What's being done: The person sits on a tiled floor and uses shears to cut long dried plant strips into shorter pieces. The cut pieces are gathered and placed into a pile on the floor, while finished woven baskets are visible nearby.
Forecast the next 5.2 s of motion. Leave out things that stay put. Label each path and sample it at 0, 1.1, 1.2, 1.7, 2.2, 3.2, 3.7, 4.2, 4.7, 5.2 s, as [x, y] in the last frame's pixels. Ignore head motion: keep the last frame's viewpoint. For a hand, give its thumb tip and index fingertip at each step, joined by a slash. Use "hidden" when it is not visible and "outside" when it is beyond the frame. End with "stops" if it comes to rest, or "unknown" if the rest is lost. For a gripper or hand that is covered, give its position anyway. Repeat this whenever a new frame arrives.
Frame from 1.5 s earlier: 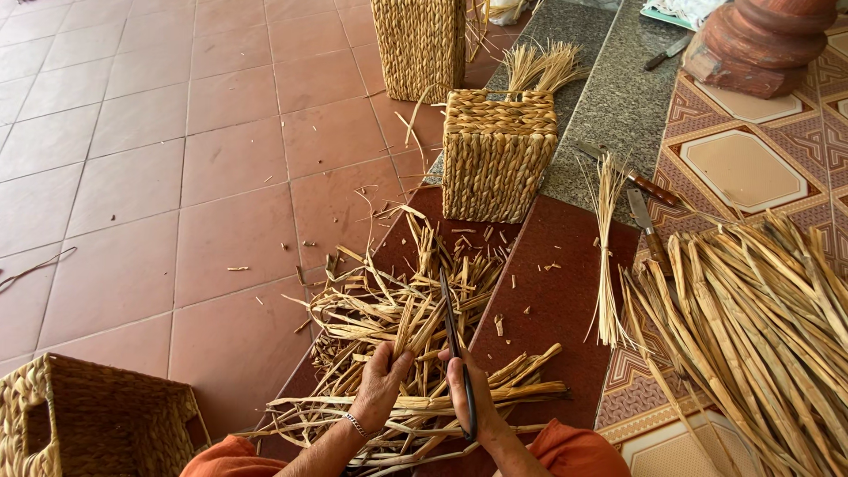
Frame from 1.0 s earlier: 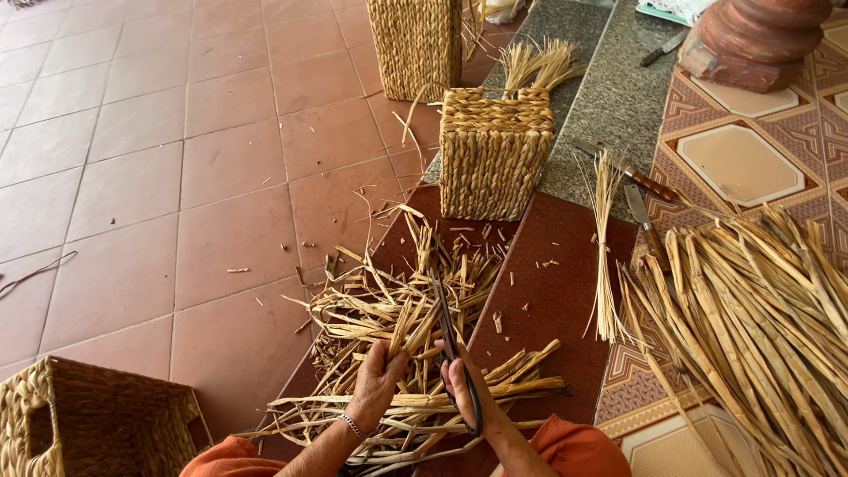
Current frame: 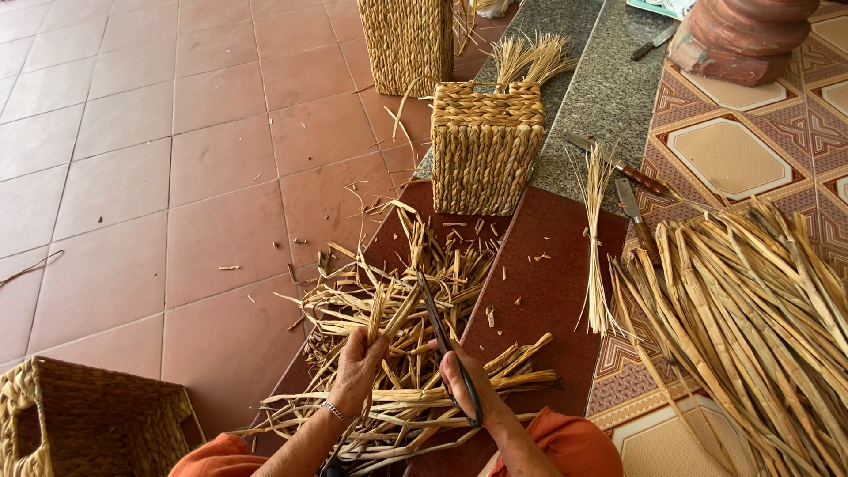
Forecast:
black-handled metal shears: [444, 342] [600, 322] [602, 321] [481, 319] [473, 326] [443, 343] [442, 344] [558, 317] [593, 320] [477, 321]
bundle of dried plant strips: [371, 350] [427, 399] [432, 397] [394, 341] [401, 349] [398, 351] [398, 352] [393, 349] [430, 392] [400, 330]
left hand: [383, 339]/[383, 343] [469, 392]/[460, 381] [474, 388]/[465, 382] [418, 344]/[400, 342] [423, 361]/[418, 352] [415, 334]/[415, 335] [416, 334]/[414, 342] [410, 339]/[405, 328] [470, 380]/[463, 369] [418, 318]/[422, 319]
right hand: [451, 353]/[431, 345] [620, 327]/[583, 309] [619, 328]/[583, 308] [489, 331]/[476, 308] [476, 338]/[462, 335] [444, 358]/[438, 335] [450, 355]/[433, 354] [572, 318]/[539, 312] [607, 324]/[574, 307] [481, 330]/[470, 315]

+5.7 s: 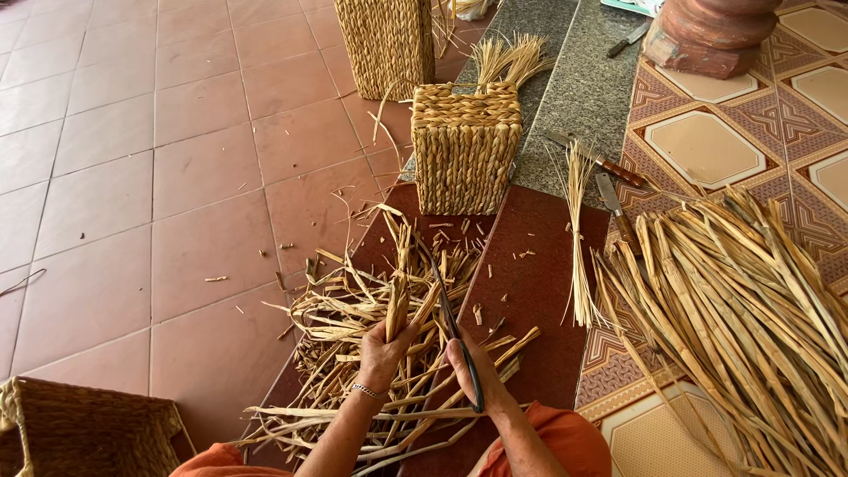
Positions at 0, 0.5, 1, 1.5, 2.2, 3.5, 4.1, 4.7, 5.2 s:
black-handled metal shears: [453, 331] [455, 328] [579, 319] [503, 312] [455, 331] [450, 330] [525, 314] [571, 316] [482, 324]
bundle of dried plant strips: [394, 334] [389, 337] [422, 372] [413, 334] [400, 332] [394, 328] [399, 345] [431, 379] [413, 351]
left hand: [414, 328]/[414, 322] [410, 328]/[409, 330] [463, 364]/[445, 350] [436, 332]/[437, 327] [424, 322]/[425, 315] [415, 319]/[416, 319] [423, 335]/[415, 326] [460, 369]/[459, 365] [432, 344]/[433, 339]
right hand: [453, 344]/[446, 324] [462, 335]/[447, 340] [600, 317]/[559, 308] [509, 316]/[490, 313] [458, 337]/[448, 341] [454, 341]/[446, 336] [537, 315]/[508, 312] [587, 317]/[556, 304] [477, 327]/[471, 313]

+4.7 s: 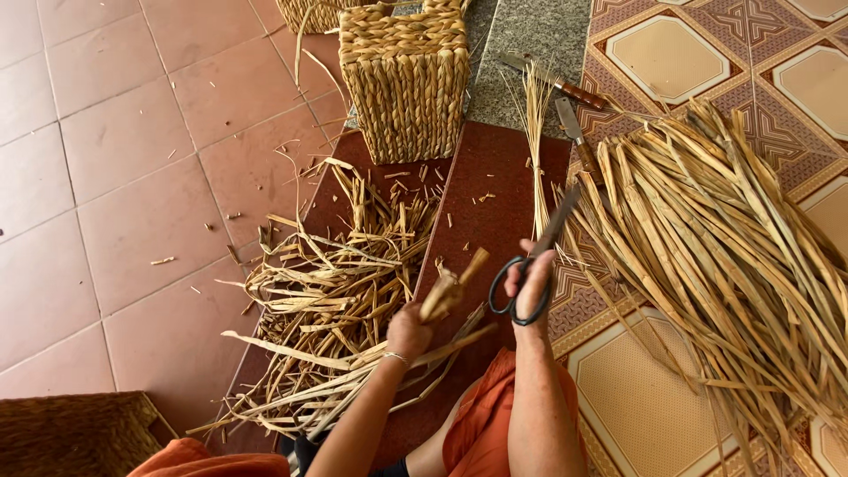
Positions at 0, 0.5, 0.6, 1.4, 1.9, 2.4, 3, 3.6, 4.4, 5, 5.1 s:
black-handled metal shears: [535, 256] [447, 275] [448, 271] [422, 288] [516, 257] [532, 251] [418, 282] [410, 293] [536, 255] [474, 261] [445, 269]
bundle of dried plant strips: [404, 334] [382, 310] [383, 311] [368, 298] [389, 342] [387, 410] [347, 315] [359, 311] [393, 340] [378, 313] [365, 309]
left hand: [433, 320]/[431, 316] [400, 300]/[401, 295] [403, 304]/[404, 298] [387, 281]/[392, 283] [422, 345]/[416, 333] [435, 419]/[430, 407] [367, 295]/[371, 295] [375, 291]/[383, 296] [429, 330]/[418, 319] [407, 304]/[409, 297] [391, 296]/[394, 291]
right hand: [550, 256]/[521, 245] [440, 280]/[436, 264] [443, 278]/[439, 265] [420, 292]/[420, 303] [531, 251]/[498, 251] [552, 251]/[515, 244] [425, 292]/[411, 280] [414, 305]/[404, 297] [555, 253]/[517, 246] [479, 263]/[460, 253] [448, 275]/[435, 262]

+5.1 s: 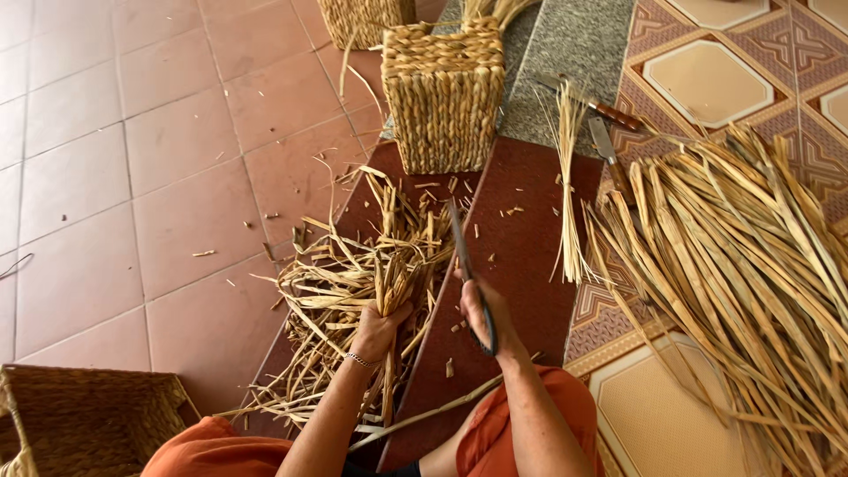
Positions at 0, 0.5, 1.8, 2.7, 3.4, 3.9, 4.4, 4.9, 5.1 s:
black-handled metal shears: [469, 278] [443, 297] [440, 297] [489, 282] [461, 288] [446, 296] [433, 306] [571, 273] [571, 270]
bundle of dried plant strips: [388, 313] [376, 310] [375, 310] [377, 327] [368, 314] [377, 321] [379, 314] [398, 369] [413, 403]
left hand: [414, 302]/[418, 297] [395, 294]/[396, 292] [394, 292]/[399, 301] [396, 321]/[389, 320] [390, 298]/[391, 298] [401, 308]/[402, 310] [399, 292]/[403, 299] [429, 367]/[425, 360] [456, 399]/[454, 390]
right hand: [472, 285]/[459, 271] [445, 306]/[435, 293] [447, 306]/[428, 292] [503, 275]/[470, 281] [467, 292]/[450, 285] [447, 305]/[439, 288] [435, 314]/[426, 311] [595, 270]/[553, 261] [591, 275]/[553, 261]

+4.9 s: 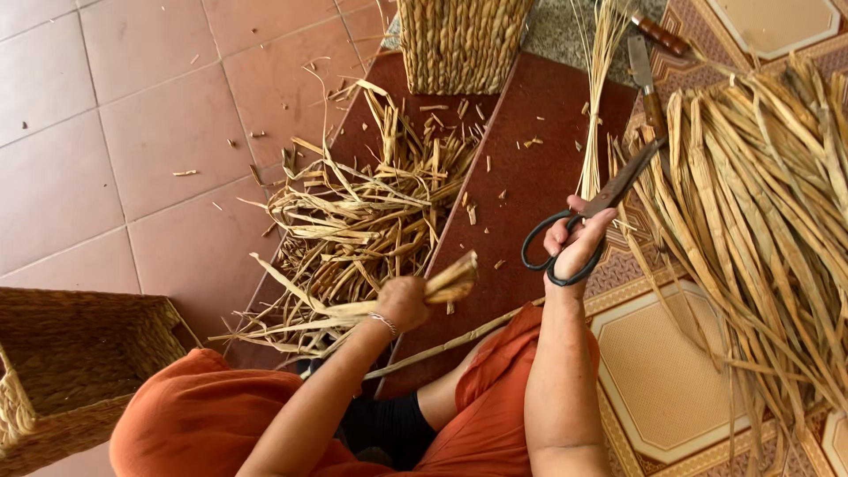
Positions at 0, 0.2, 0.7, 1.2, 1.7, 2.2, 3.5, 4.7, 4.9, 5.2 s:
black-handled metal shears: [586, 215] [587, 212] [509, 213] [469, 224] [467, 226] [433, 245] [503, 222] [490, 275] stops
bundle of dried plant strips: [395, 302] [409, 334] [378, 261] [368, 268] [376, 272] [374, 257] [333, 231] [274, 233] [282, 200] [221, 174]
left hand: [427, 302]/[422, 294] [451, 332]/[449, 323] [407, 256]/[404, 249] [392, 255]/[394, 251] [400, 259]/[398, 256] [397, 233]/[400, 231] [361, 228]/[354, 212] [298, 155]/[285, 118] [275, 71]/[271, 63] outside
right hand: [613, 213]/[567, 201] [610, 218]/[568, 201] [518, 222]/[489, 206] [478, 231]/[456, 211] [466, 237]/[456, 217] [435, 256]/[422, 232] [479, 217]/[500, 202] [290, 264]/[273, 148] [272, 256]/[271, 209] [310, 241]/[316, 220]

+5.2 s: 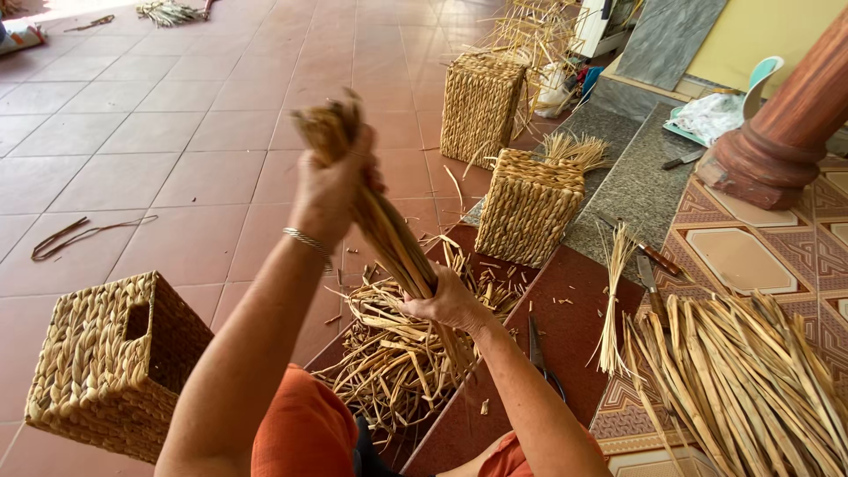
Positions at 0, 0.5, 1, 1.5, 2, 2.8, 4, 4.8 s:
black-handled metal shears: [538, 360] [538, 360] [538, 360] [538, 360] [539, 370] [443, 357] [448, 352] [491, 324]
bundle of dried plant strips: [391, 238] [422, 257] [474, 289] [391, 290] [379, 291] [375, 302] [384, 307] [378, 309]
left hand: [368, 132]/[365, 149] [260, 214]/[261, 218] [451, 326]/[431, 258] [401, 281]/[403, 271] [391, 268]/[390, 277] [390, 282]/[383, 291] [396, 289]/[397, 301] [390, 299]/[396, 312]
right hand: [404, 306]/[413, 293] [479, 254]/[485, 259] [459, 301]/[460, 293] [493, 299]/[499, 281] [537, 402]/[549, 382] [463, 373]/[441, 360] [467, 362]/[437, 358] [499, 334]/[481, 312]

